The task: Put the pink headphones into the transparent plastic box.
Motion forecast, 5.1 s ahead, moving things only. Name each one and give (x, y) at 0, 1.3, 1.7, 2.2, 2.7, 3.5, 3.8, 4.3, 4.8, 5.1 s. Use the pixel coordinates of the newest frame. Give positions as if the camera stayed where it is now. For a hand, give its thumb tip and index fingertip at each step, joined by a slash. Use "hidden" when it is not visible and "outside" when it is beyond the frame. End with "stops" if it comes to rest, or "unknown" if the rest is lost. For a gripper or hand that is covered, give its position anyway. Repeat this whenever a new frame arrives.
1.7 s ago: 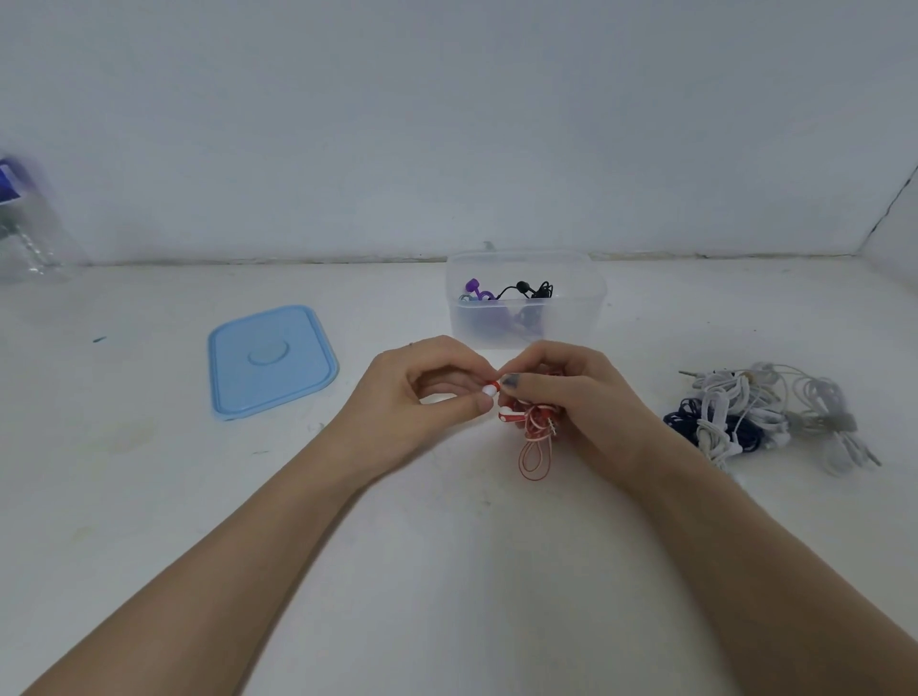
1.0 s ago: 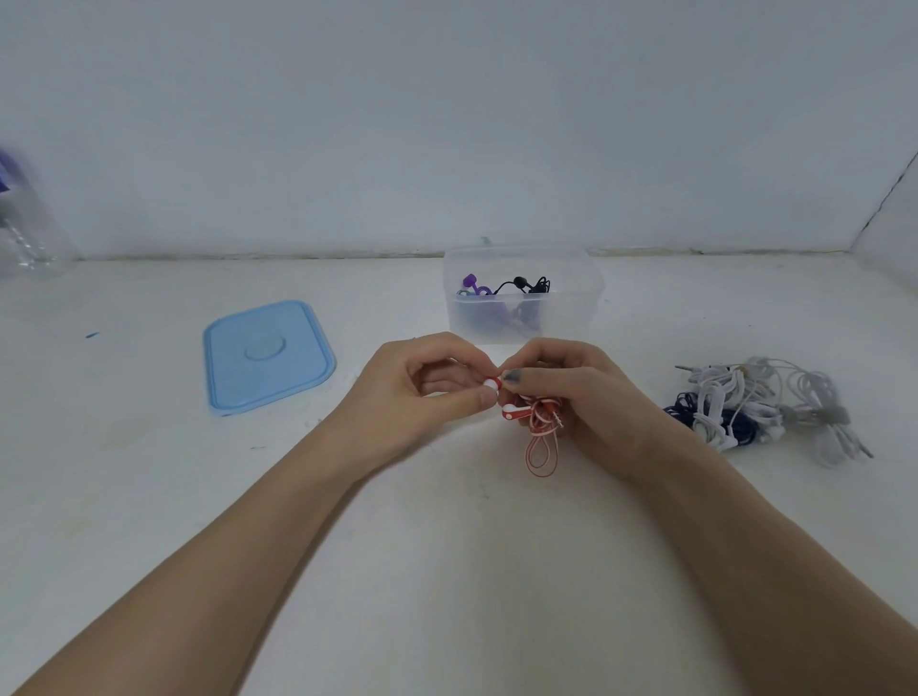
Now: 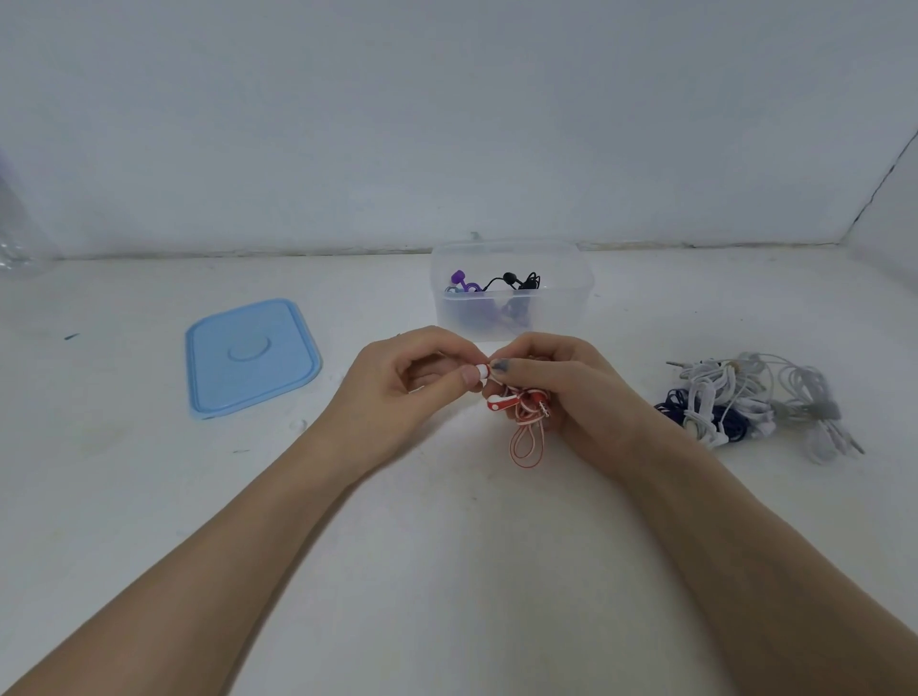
pink-red wired earphones: (525, 410) (508, 419) (503, 424) (505, 425) (514, 421) (510, 428) (512, 428) stops
left hand: (472, 368)/(477, 363) (461, 360)/(456, 363) (391, 335)/(409, 365) (361, 434)/(363, 429) (428, 396)/(431, 397) (443, 389)/(439, 381) (436, 398)/(449, 380) (447, 390)/(452, 380) stops
right hand: (494, 372)/(492, 375) (476, 374)/(469, 370) (468, 375)/(468, 378) (477, 380)/(460, 367) (484, 377)/(460, 363) (458, 381)/(461, 376) (461, 383)/(469, 381) (465, 379)/(470, 383) stops

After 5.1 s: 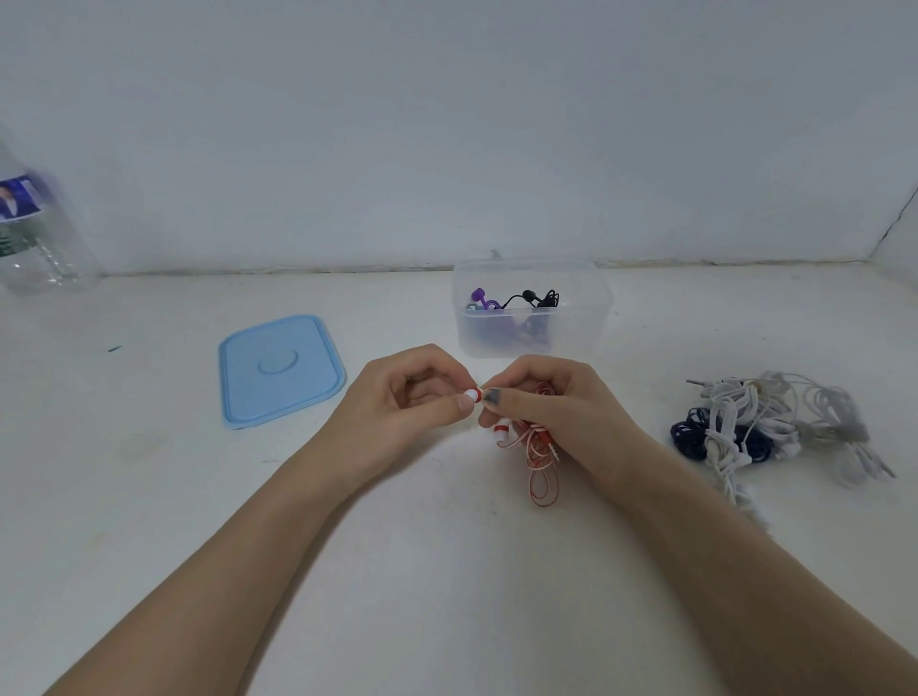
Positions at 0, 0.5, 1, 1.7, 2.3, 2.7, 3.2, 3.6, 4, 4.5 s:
small white ear tip: (470, 395) (473, 391) (476, 389) (479, 385) (483, 380) (482, 381) (480, 382) (481, 382) (484, 385) (487, 387)
left hand: (469, 402)/(467, 395) (470, 396)/(470, 395) (473, 391)/(473, 391) (472, 389)/(465, 383) (477, 384)/(478, 376) (479, 374)/(475, 376) (478, 392)/(480, 380) (474, 394)/(482, 376) (481, 392)/(484, 385) (482, 388)/(483, 387)
right hand: (489, 397)/(489, 403) (492, 391)/(490, 396) (491, 391)/(490, 399) (497, 383)/(497, 388) (499, 381)/(496, 388) (500, 378)/(497, 385) (504, 378)/(497, 370) (504, 376)/(492, 363) (501, 383)/(494, 383) (501, 388)/(493, 393)

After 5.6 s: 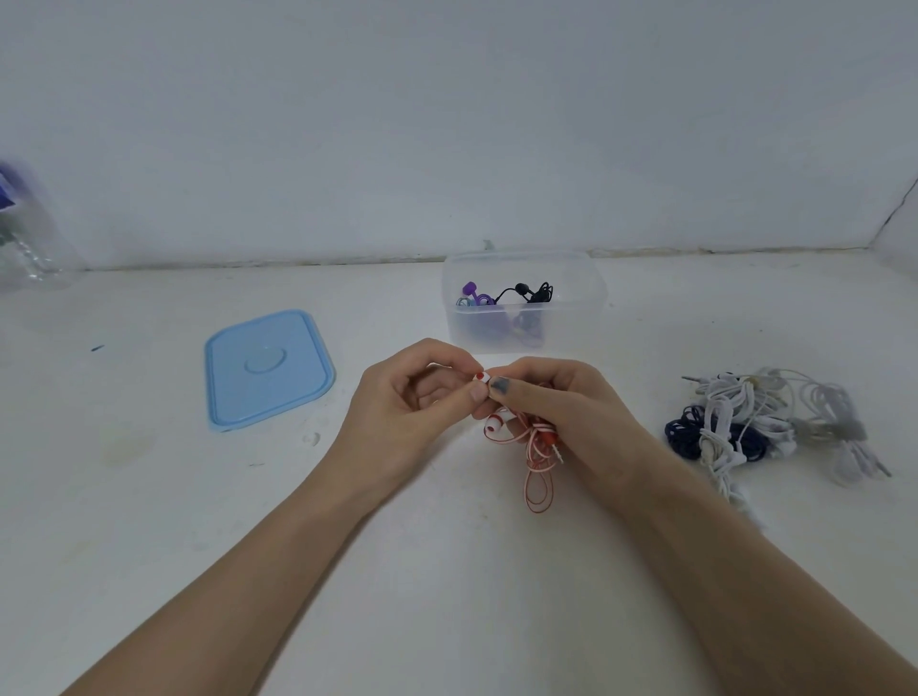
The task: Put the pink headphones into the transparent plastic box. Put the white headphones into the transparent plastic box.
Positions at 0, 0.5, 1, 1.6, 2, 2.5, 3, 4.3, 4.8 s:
pink-red wired earphones: (538, 445) (538, 445) (540, 446) (540, 444) (523, 453) (531, 363) (508, 289) (497, 301) (497, 301)
white wired earphones: (719, 453) (719, 453) (719, 453) (719, 453) (719, 453) (719, 453) (719, 453) (719, 457) (562, 403)
left hand: (485, 389)/(473, 379) (469, 378)/(473, 381) (478, 382)/(478, 378) (473, 390)/(475, 386) (476, 394)/(466, 400) (480, 307)/(488, 309) (475, 265)/(485, 261) (672, 485)/(650, 418) (541, 411)/(545, 408)
right hand: (494, 384)/(478, 391) (494, 383)/(476, 386) (499, 387)/(478, 388) (498, 380)/(484, 392) (492, 390)/(482, 400) (511, 300)/(498, 306) (499, 215)/(486, 251) (691, 421)/(691, 426) (574, 394)/(564, 363)

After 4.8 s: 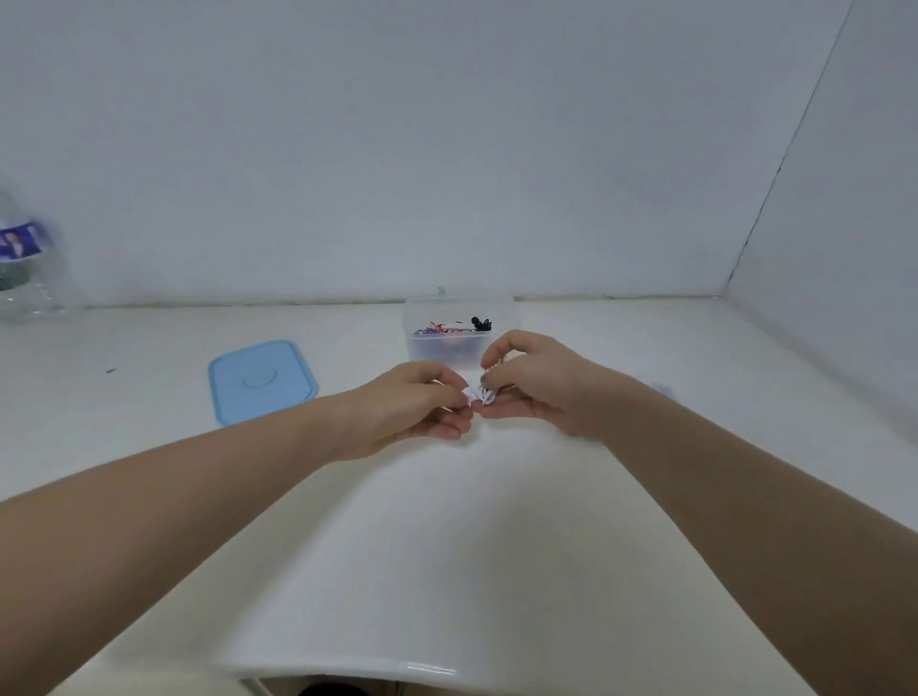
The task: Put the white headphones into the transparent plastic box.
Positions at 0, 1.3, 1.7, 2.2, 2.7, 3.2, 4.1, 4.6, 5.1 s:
white wired earphones: (480, 393) (443, 380) (434, 380) (432, 382) (433, 378) stops
left hand: (467, 400)/(471, 399) (344, 379)/(367, 376) (331, 446)/(335, 427) (348, 426)/(342, 432) (394, 398)/(402, 390) (404, 398)/(401, 397) (398, 401)/(406, 387) (403, 397)/(409, 390) (410, 406)/(409, 384)
right hand: (489, 387)/(483, 367) (416, 393)/(415, 393) (417, 394)/(412, 392) (416, 396)/(416, 393) (413, 393)/(415, 388) (413, 395)/(413, 387) (412, 390)/(421, 383) (418, 392)/(425, 381) (423, 383)/(430, 374)

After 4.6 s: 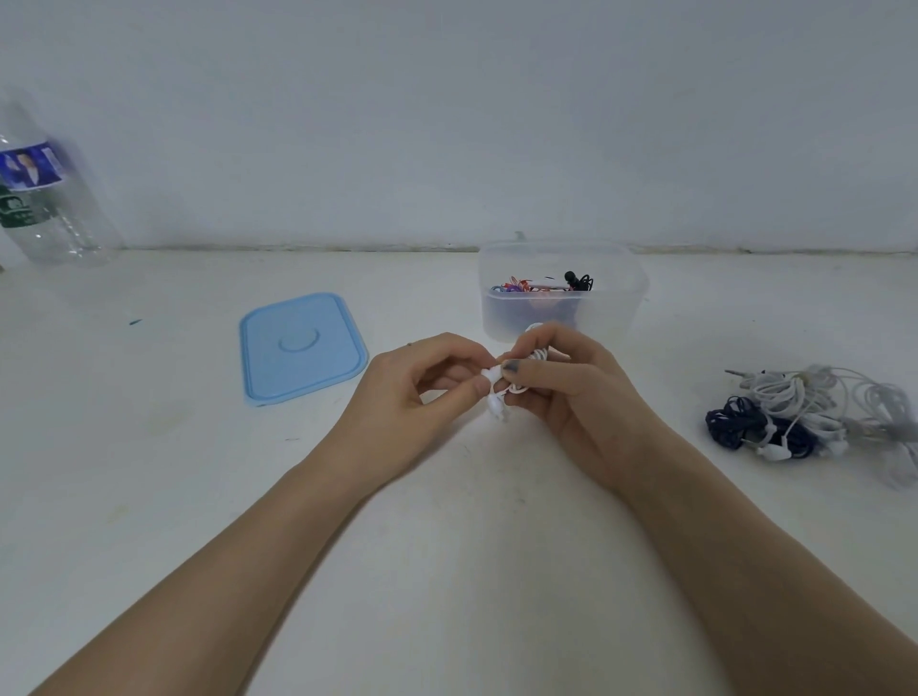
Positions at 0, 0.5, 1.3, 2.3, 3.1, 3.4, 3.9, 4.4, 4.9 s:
small white ear tip: hidden hidden hidden (421, 410) (466, 398) (466, 395) (473, 393) (476, 395) (482, 394)
left hand: (483, 382)/(493, 372) (494, 396)/(492, 363) (365, 353)/(394, 352) (409, 415)/(416, 412) (465, 405)/(459, 397) (469, 399)/(461, 396) (465, 400)/(474, 387) (472, 402)/(477, 391) (477, 406)/(483, 389)
right hand: (505, 375)/(517, 361) (511, 362)/(522, 350) (494, 381)/(501, 376) (490, 393)/(509, 372) (484, 394)/(504, 376) (486, 392)/(507, 378) (491, 388)/(506, 366) stops

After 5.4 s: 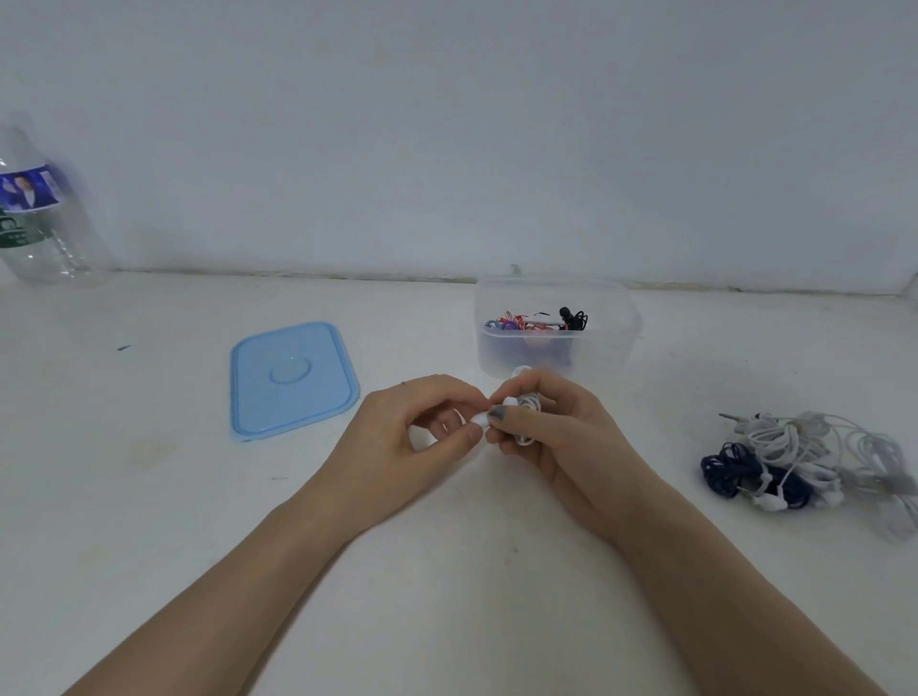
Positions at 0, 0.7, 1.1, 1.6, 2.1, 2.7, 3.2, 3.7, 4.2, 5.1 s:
white wired earphones: (524, 408) (557, 291) (563, 329) stops
white wired earphones: (775, 441) (775, 441) (775, 441) (775, 441) (830, 381) (769, 311) (641, 368) (550, 416) (473, 431) (475, 435)
left hand: (473, 428)/(486, 416) (527, 278)/(532, 284) (556, 286)/(557, 293) (689, 409)/(678, 393) (725, 428)/(707, 376) (741, 407)/(716, 364) (619, 429)/(607, 403) (501, 443)/(500, 454) (467, 404)/(493, 440) (398, 419)/(410, 403)
right hand: (492, 416)/(495, 406) (579, 274)/(541, 270) (663, 277)/(627, 266) (821, 436)/(739, 413) (853, 388)/(860, 390) (756, 335)/(767, 325) (645, 358)/(649, 346) (554, 414)/(549, 401) (491, 429)/(477, 372) (465, 429)/(456, 431)

